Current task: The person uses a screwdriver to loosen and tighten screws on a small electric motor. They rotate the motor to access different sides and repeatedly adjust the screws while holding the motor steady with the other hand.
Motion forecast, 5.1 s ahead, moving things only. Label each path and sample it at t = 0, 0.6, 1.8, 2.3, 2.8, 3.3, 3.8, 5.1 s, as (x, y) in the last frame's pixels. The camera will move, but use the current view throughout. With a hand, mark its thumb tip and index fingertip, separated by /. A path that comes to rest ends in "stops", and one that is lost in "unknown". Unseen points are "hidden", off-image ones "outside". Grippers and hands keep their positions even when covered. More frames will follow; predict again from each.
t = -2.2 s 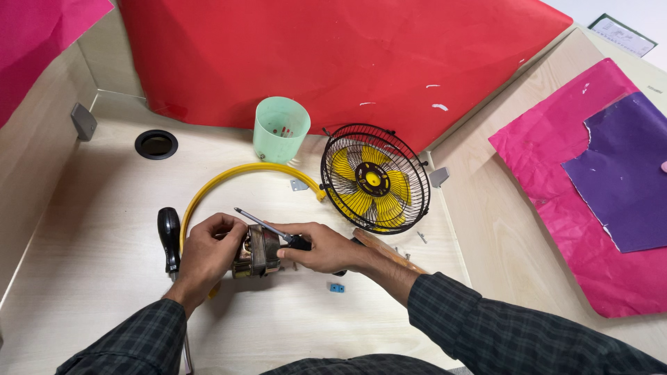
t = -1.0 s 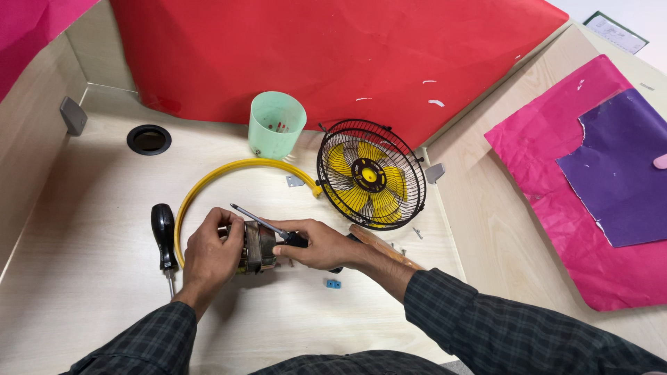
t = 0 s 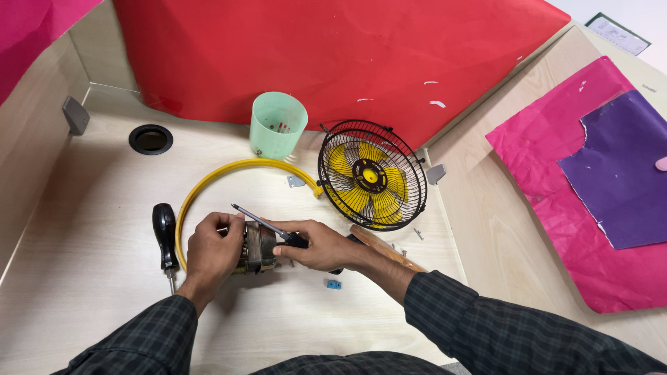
small metal electric motor: (256, 248) (257, 247) (255, 248) (255, 247) (252, 251) (256, 240) (249, 237) (245, 232)
black-handled Phillips screwdriver: (289, 237) (289, 237) (288, 239) (288, 239) (288, 241) (299, 229) (314, 223) (318, 232)
left hand: (239, 218)/(238, 226) (240, 221)/(241, 226) (239, 220)/(240, 225) (240, 217)/(237, 225) (236, 223)/(234, 230) (278, 244)/(238, 214) (269, 269)/(231, 200) (268, 261)/(227, 203)
right hand: (277, 253)/(264, 222) (276, 253)/(261, 221) (274, 254)/(261, 223) (276, 256)/(263, 224) (272, 256)/(259, 222) (278, 256)/(275, 216) (302, 240)/(303, 233) (314, 253)/(308, 234)

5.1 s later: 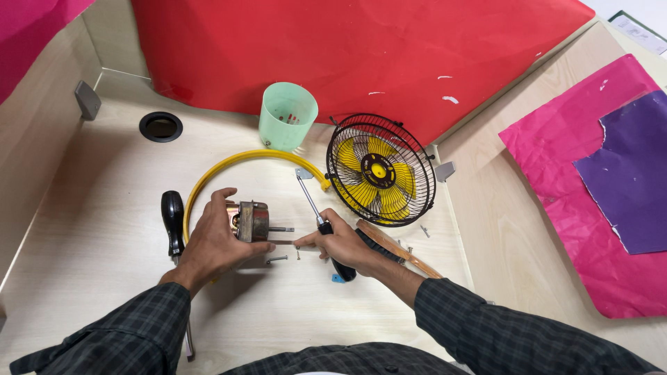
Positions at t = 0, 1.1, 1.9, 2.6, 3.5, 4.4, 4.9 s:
small metal electric motor: (251, 222) (254, 233) (257, 233) (257, 233) (256, 231) (257, 232) (238, 218)
black-handled Phillips screwdriver: (324, 225) (295, 193) (285, 192) (326, 210) (322, 221) (296, 219) (301, 195)
long silver screw: hidden hidden (259, 208) (297, 231) (293, 245) stops
left hand: (274, 252)/(234, 192) (246, 207)/(243, 212) (259, 208)/(257, 207) (266, 216)/(255, 212) (265, 214)/(255, 211) (247, 209)/(235, 205) (239, 200)/(199, 196)
right hand: (320, 246)/(314, 226) (267, 210)/(286, 196) (265, 209)/(276, 195) (300, 228)/(315, 207) (303, 232)/(311, 222) (263, 263)/(285, 223) (277, 208)/(290, 196)

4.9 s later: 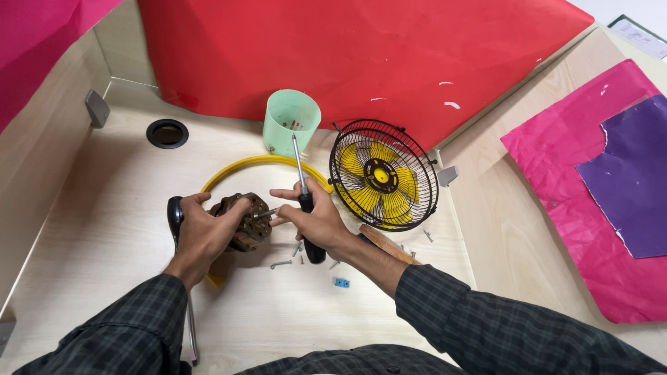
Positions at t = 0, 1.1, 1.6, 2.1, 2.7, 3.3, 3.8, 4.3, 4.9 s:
small metal electric motor: (244, 221) (262, 231) (270, 234) (270, 219) stops
black-handled Phillips screwdriver: (305, 198) (308, 225) (309, 229) (315, 227) (314, 217) (328, 213) (328, 222) (330, 222) (313, 205)
left hand: (246, 203)/(206, 200) (240, 200)/(257, 223) (253, 201)/(265, 226) (259, 206)/(256, 200) (262, 216)/(245, 207) (259, 212)/(250, 223) (259, 209)/(257, 235) stops
right hand: (283, 211)/(295, 199) (285, 200)/(284, 219) (291, 206)/(285, 232) (293, 207)/(295, 215) (285, 211)/(301, 213) (300, 211)/(318, 212) (337, 234)/(327, 212) (345, 224)/(343, 206) (321, 213)/(321, 198)

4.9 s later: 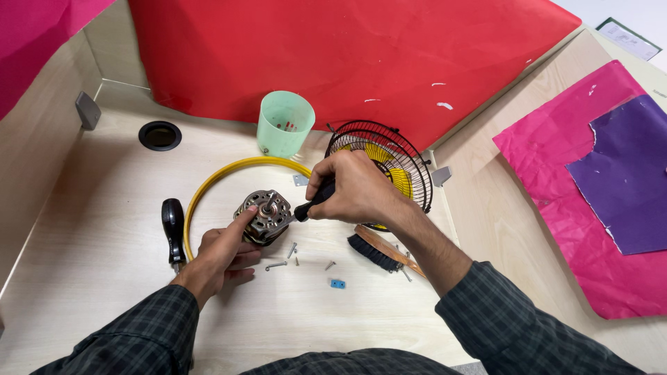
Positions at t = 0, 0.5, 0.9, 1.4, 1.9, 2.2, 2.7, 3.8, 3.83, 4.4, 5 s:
black-handled Phillips screwdriver: (308, 207) (311, 206) (308, 208) (297, 223) (309, 210) (309, 211) (297, 212) (287, 201) (286, 201) (287, 202) (289, 205)
right hand: (316, 216)/(316, 200) (319, 213)/(318, 198) (316, 217)/(315, 202) (303, 231)/(303, 217) (320, 217)/(315, 202) (318, 218)/(317, 207) (305, 216)/(303, 188) (293, 202)/(288, 154) (290, 203)/(288, 155) (285, 206)/(280, 169) (289, 206)/(283, 180)

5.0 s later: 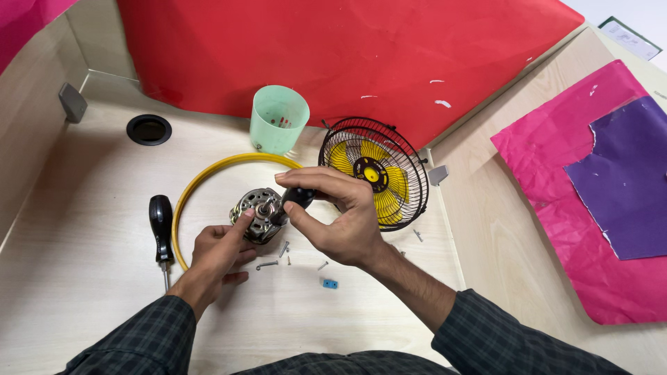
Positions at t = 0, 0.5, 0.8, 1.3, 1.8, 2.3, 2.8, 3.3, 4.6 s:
black-handled Phillips screwdriver: (288, 208) (291, 206) (291, 207) (296, 214) (301, 211) (303, 211) (306, 210) (305, 210) (302, 214)
right hand: (287, 209)/(281, 182) (295, 198)/(293, 172) (303, 207)/(297, 186) (298, 209)/(330, 207) (298, 200)/(334, 201) (299, 197)/(342, 206) (296, 197)/(341, 203) (301, 192)/(341, 205) (299, 192)/(341, 206)

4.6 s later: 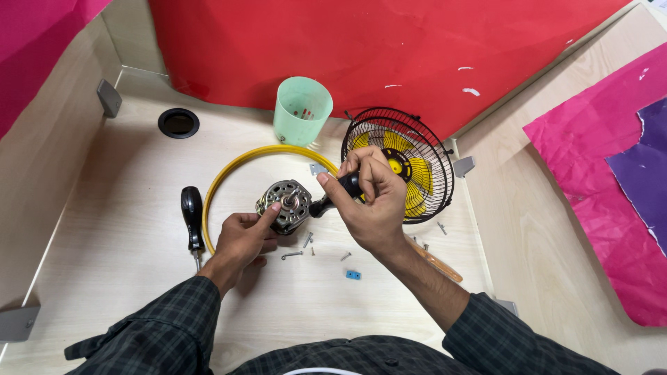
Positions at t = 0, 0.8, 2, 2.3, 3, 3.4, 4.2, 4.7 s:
black-handled Phillips screwdriver: (325, 203) (324, 202) (315, 201) (315, 201) (312, 200) stops
right hand: (322, 180)/(364, 196) (321, 178)/(362, 193) (307, 177)/(350, 193) (309, 175)/(350, 192) (306, 176)/(345, 191) (308, 177)/(345, 190) (308, 191)/(317, 160) (302, 192)/(314, 156)

